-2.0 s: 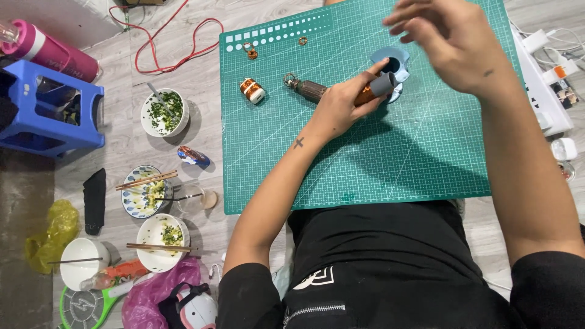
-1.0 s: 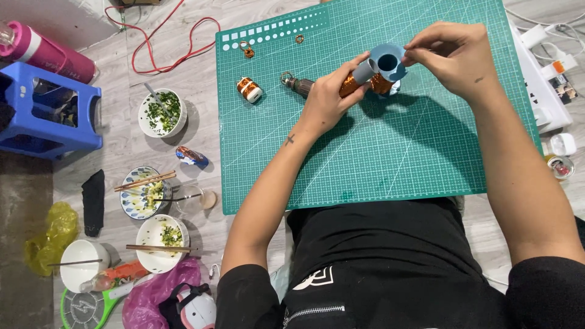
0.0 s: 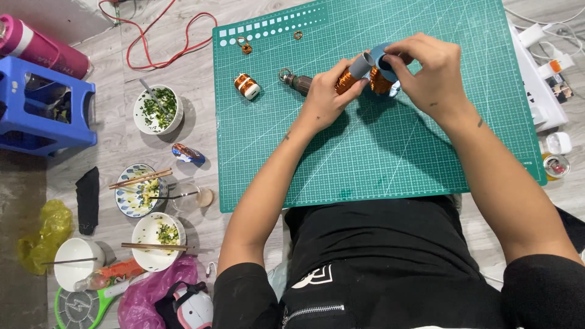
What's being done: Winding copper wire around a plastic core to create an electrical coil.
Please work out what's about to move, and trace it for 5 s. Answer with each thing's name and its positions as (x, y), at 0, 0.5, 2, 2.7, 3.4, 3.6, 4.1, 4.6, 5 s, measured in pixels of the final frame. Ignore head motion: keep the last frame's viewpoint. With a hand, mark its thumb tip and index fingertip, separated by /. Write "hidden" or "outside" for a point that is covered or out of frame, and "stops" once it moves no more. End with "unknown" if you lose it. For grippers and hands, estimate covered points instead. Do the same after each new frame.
gray plastic tube wound with copper wire: (347, 80) (346, 83) (354, 94) (370, 109) (376, 106) (376, 107) (385, 106) stops
blue spool of copper wire: (384, 73) (382, 74) (391, 75) (392, 72) (398, 71) stops
left hand: (366, 83)/(366, 62) (364, 86)/(360, 78) (368, 102)/(372, 76) (370, 112)/(375, 97) (374, 103)/(374, 93) (375, 105)/(376, 89) (383, 102)/(382, 90) (383, 105)/(379, 94) (381, 107)/(381, 92)
right hand: (388, 57)/(386, 50) (384, 54)/(380, 49) (375, 50)/(378, 51) (376, 45)/(379, 46) (409, 48)/(403, 44) (408, 54)/(402, 45) (408, 53)/(404, 43) (415, 45)/(407, 39) (409, 45)/(407, 34)

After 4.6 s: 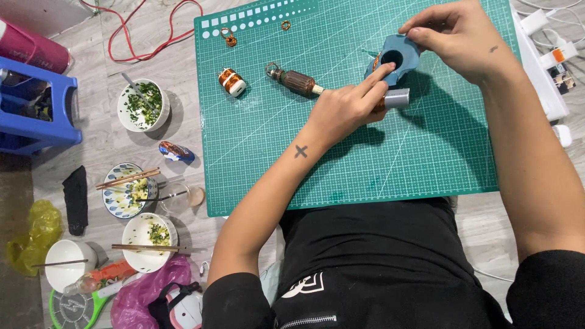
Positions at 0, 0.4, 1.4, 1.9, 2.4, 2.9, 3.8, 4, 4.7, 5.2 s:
gray plastic tube wound with copper wire: (378, 101) (378, 102) (327, 99) (323, 101) (347, 126) (353, 148) (357, 154) stops
blue spool of copper wire: (394, 62) (393, 62) (380, 81) (380, 82) (379, 83) (376, 99) (374, 110) stops
left hand: (378, 100)/(374, 90) (376, 102)/(376, 86) (343, 96)/(340, 94) (335, 99)/(336, 91) (350, 137)/(359, 125) (354, 155)/(367, 145) (357, 174)/(371, 151) (356, 135)/(354, 130) (373, 78)/(378, 72) (345, 45)/(353, 44)
right hand: (412, 36)/(403, 29) (405, 35)/(403, 23) (367, 45)/(365, 23) (361, 57)/(360, 45) (361, 61)/(360, 47) (357, 96)/(353, 83) (362, 92)/(361, 91) (367, 89)/(367, 86) (375, 99)/(377, 68) (373, 91)/(366, 66)

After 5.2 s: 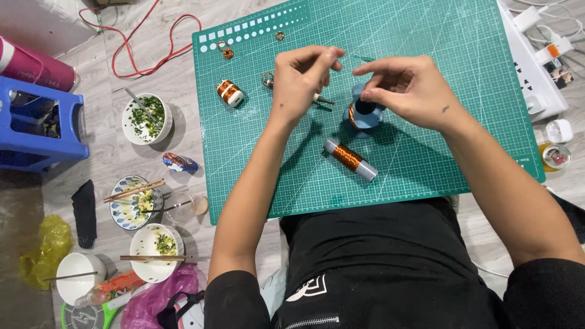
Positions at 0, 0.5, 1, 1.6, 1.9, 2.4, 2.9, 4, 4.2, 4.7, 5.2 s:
blue spool of copper wire: (366, 111) (367, 110) (374, 116) (378, 113) (377, 113) (376, 115) stops
left hand: (335, 54)/(342, 52) (363, 92)/(365, 98) (361, 97)/(356, 109) (362, 110)/(366, 107) (363, 111)/(361, 110) (359, 108)/(359, 110) (358, 108)/(358, 108) (360, 102)/(359, 110) (359, 102)/(360, 110) (362, 101)/(365, 116) (361, 103)/(360, 118)
right hand: (364, 96)/(356, 72) (370, 82)/(355, 76) (362, 80)/(348, 79) (381, 80)/(372, 77) (389, 91)/(373, 81) (386, 106)/(381, 99) (387, 106)/(384, 97) (380, 104)/(376, 98) stops

